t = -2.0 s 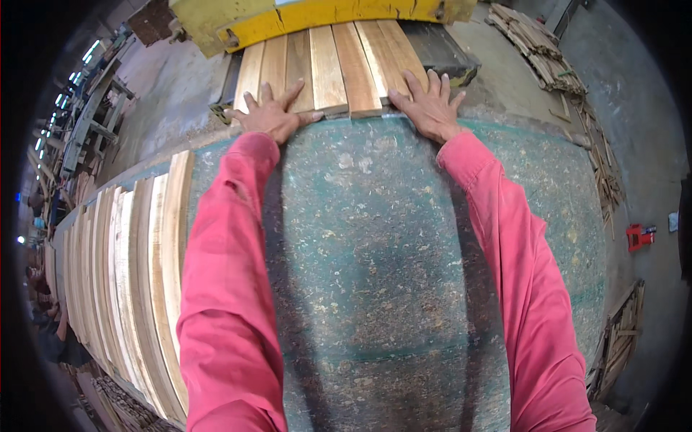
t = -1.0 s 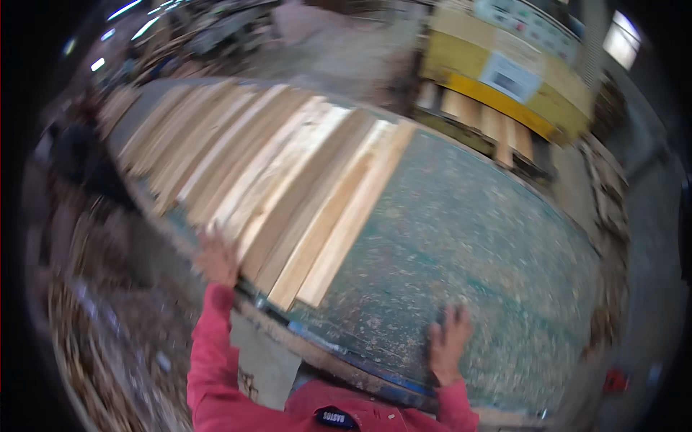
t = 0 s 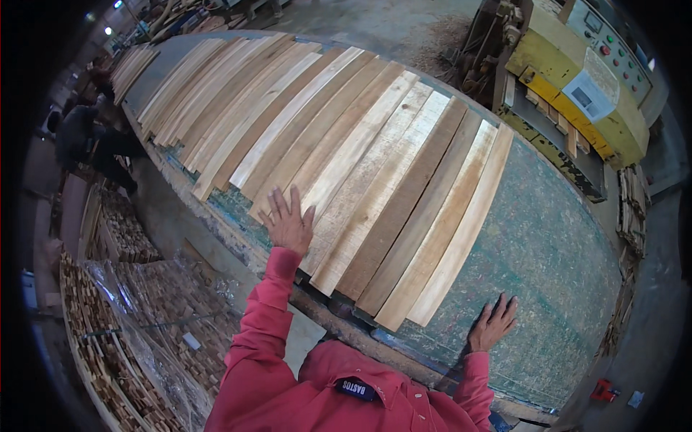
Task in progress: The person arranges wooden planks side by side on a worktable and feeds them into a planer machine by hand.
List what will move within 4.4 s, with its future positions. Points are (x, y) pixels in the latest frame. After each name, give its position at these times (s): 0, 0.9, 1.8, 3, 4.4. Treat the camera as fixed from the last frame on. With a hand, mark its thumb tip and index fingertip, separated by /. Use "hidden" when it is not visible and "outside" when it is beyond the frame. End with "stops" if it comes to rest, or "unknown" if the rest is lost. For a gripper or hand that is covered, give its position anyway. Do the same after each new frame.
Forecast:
bunch of pale and brown planks: (389, 194) (407, 201) (510, 252) (510, 248) (492, 236)
tan wooden plank: (383, 192) (392, 196) (511, 250) (483, 282) (455, 186)
left hand: (311, 209)/(291, 187) (346, 185)/(309, 177) (496, 313)/(482, 290) (454, 318)/(455, 307) (435, 221)/(417, 213)
right hand: (490, 305)/(505, 295) (473, 295)/(494, 281) (520, 324)/(545, 311) (523, 326)/(545, 313) (517, 296)/(539, 296)

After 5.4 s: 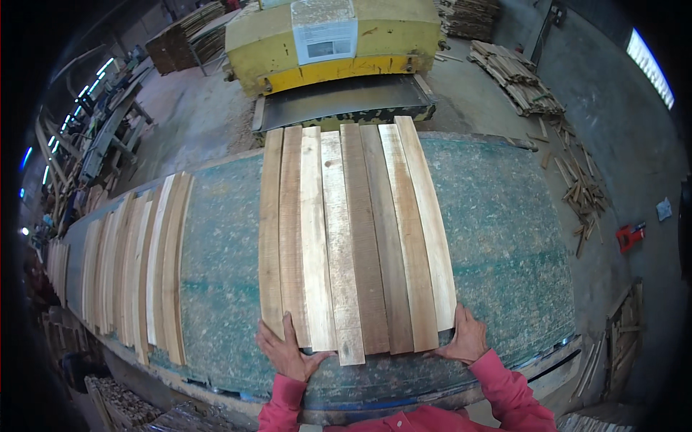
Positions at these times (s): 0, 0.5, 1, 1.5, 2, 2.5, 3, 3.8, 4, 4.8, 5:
bunch of pale and brown planks: (358, 238) (341, 162) (334, 121) (316, 101) (316, 101) (316, 101) (316, 101) (316, 101) (316, 101) hidden hidden
tan wooden plank: (269, 232) (266, 156) (269, 122) (263, 118) (263, 118) hidden hidden hidden hidden hidden hidden
bunch of mixed-tone planks: (155, 265) (155, 265) (155, 265) (155, 265) (155, 265) (162, 280) (173, 270) (239, 262) (271, 266) (283, 276) (283, 276)
brown plank with pale underside: (176, 265) (176, 265) (176, 265) (176, 265) (176, 265) (217, 261) (230, 258) (317, 263) (350, 264) (415, 323) (380, 315)
pale knotty plank: hidden hidden hidden hidden hidden (154, 281) (163, 277) (218, 261) (245, 267) (251, 306) (251, 306)
left hand: (334, 352)/(284, 315) (316, 245)/(272, 207) (302, 163)/(290, 146) (309, 170)/(299, 150) (219, 367)/(197, 356) (133, 334)/(125, 339) (147, 320)/(134, 324) (197, 261)/(174, 271) (230, 264)/(201, 270) (231, 338)/(227, 321) (222, 350)/(211, 329)
right hand: (428, 352)/(456, 303) (410, 246)/(430, 202) (385, 157)/(404, 140) (382, 164)/(398, 145) (386, 315)/(399, 321) (318, 293)/(339, 273) (331, 294)/(347, 274) (303, 312)/(322, 280) (322, 320)/(351, 280) (412, 345)/(400, 332) (380, 373)/(386, 343)

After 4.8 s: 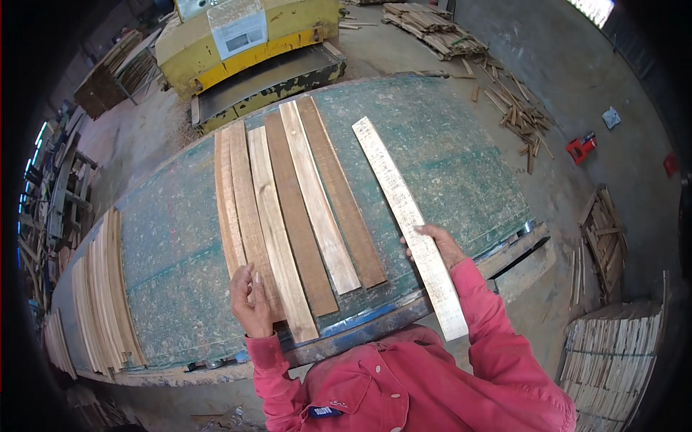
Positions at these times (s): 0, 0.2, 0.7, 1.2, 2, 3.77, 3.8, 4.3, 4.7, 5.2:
bunch of mixed-tone planks: (290, 211) (290, 211) (290, 211) (285, 210) (283, 210) (229, 108) (229, 108) (218, 109) (184, 105) (184, 105)
brown plank with pale underside: (411, 221) (378, 218) (294, 245) (217, 233) (213, 223) (190, 124) (190, 123) (184, 118) (170, 117) (170, 117)
pale knotty plank: (276, 232) (276, 232) (276, 232) (279, 231) (279, 210) (226, 109) (226, 109) (213, 113) stops
brown wooden plank: hidden hidden hidden hidden hidden hidden hidden hidden (138, 248) (166, 260)
left hand: (257, 280)/(248, 266) (254, 285)/(240, 264) (269, 345)/(239, 317) (227, 254)/(212, 258) (302, 320)/(250, 285) (231, 146)/(205, 134) (230, 144)/(205, 133) (217, 129)/(195, 122) (194, 243)/(174, 227) (197, 309)/(174, 301)
right hand: (418, 229)/(403, 229) (401, 258)/(396, 232) (313, 247)/(286, 233) (311, 347)/(293, 308) (361, 302)/(384, 249) (270, 121)/(288, 93) (268, 122)/(286, 94) (249, 132)/(257, 104) (238, 127)/(258, 104) (315, 245)/(330, 219)

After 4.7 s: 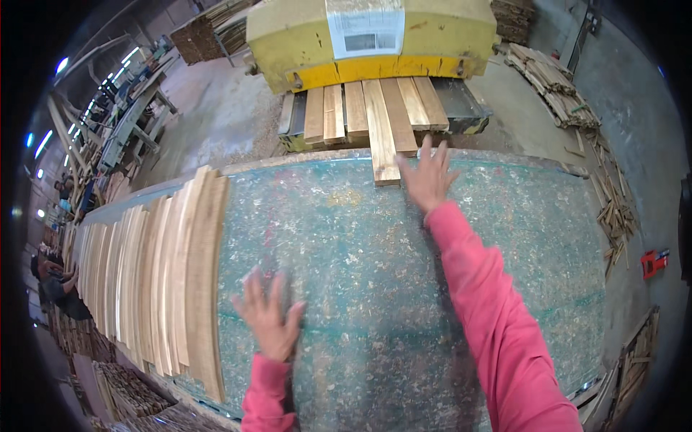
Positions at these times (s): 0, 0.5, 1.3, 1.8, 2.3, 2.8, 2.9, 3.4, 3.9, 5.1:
pale knotty plank: (379, 132) (379, 132) (367, 124) (360, 110) (353, 96) (353, 96) (353, 96) (353, 96) (353, 96) hidden
brown wooden plank: (209, 281) (248, 309) (343, 309) (338, 276) (317, 294) (320, 299) (310, 299) (298, 289) (269, 305) (236, 315)
bunch of tan planks: (178, 275) (178, 275) (178, 275) (178, 275) (178, 275) (178, 275) (178, 275) (179, 290) (183, 301) (294, 367)
left hand: (297, 300)/(272, 272) (269, 363)/(240, 344) (342, 378)/(311, 357) (346, 340)/(314, 321) (343, 342)/(311, 327) (191, 333)/(166, 323) (174, 326)/(154, 319) (180, 312)/(161, 305) (199, 315)/(178, 302) (235, 374)/(216, 358)
right hand: (399, 164)/(431, 142) (449, 352)/(476, 331) (446, 349)/(469, 327) (448, 345)/(470, 324) (438, 349)/(460, 329) (323, 334)/(350, 300) (313, 335)/(334, 298) (312, 334)/(333, 302) (288, 343)/(321, 303) (244, 337)/(246, 310)

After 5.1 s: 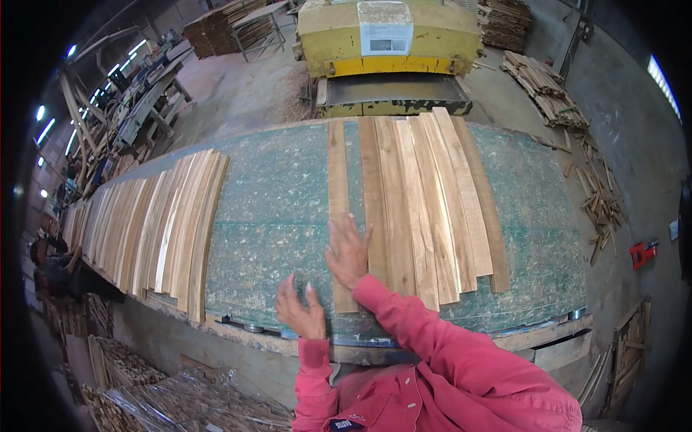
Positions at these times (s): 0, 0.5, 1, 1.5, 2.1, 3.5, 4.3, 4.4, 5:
brown wooden plank: (339, 211) (333, 213) (344, 233) (371, 297) (331, 205) (299, 201) (296, 191) (299, 178) (302, 110)
bunch of tan planks: (427, 205) (427, 205) (427, 205) (427, 205) (420, 211) (375, 196) (365, 189) (367, 182) (358, 116)
left hand: (311, 290)/(291, 276) (349, 284)/(322, 272) (370, 308)/(340, 271) (297, 330)/(301, 296) (341, 243)/(314, 233) (384, 296)/(361, 255) (336, 295)/(293, 255) (336, 286)/(293, 245) (326, 144)/(309, 128)
right hand: (324, 250)/(333, 221) (499, 243)/(515, 235) (348, 232)/(359, 224) (401, 302)/(366, 277) (481, 229)/(493, 216) (428, 288)/(451, 246) (429, 287)/(450, 243) (431, 278)/(449, 235) (407, 145)/(417, 131)

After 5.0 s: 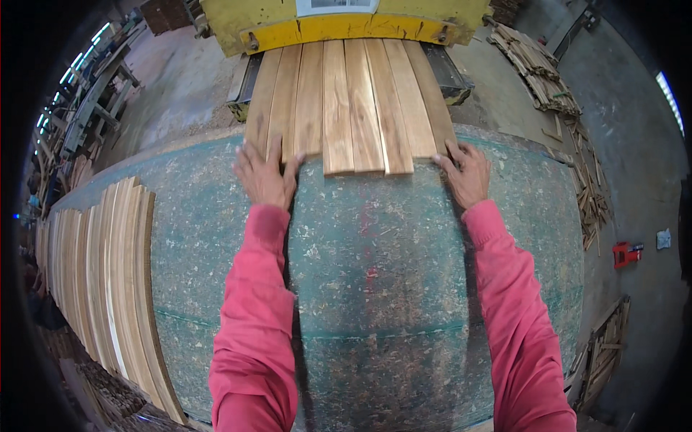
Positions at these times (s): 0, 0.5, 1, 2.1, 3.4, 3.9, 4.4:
brown wooden plank: (261, 103) (254, 86) (254, 86) hidden hidden hidden hidden
bunch of tan planks: (351, 106) (340, 72) (340, 72) (340, 72) (340, 72) (340, 72) hidden
bunch of brown planks with one white: (122, 286) (122, 286) (122, 286) (137, 301) (280, 298) (287, 312) (281, 257)
left hand: (302, 160)/(274, 132) (298, 137)/(282, 115) (196, 390)/(172, 384) (121, 316)/(115, 319) (236, 317)/(197, 313) (281, 403)/(228, 369) (278, 382)/(229, 345)
right hand: (434, 166)/(447, 144) (426, 145)/(439, 124) (360, 376)/(360, 354) (335, 340)/(347, 316) (349, 370)/(369, 335) (364, 424)/(397, 385) (362, 395)/(396, 351)

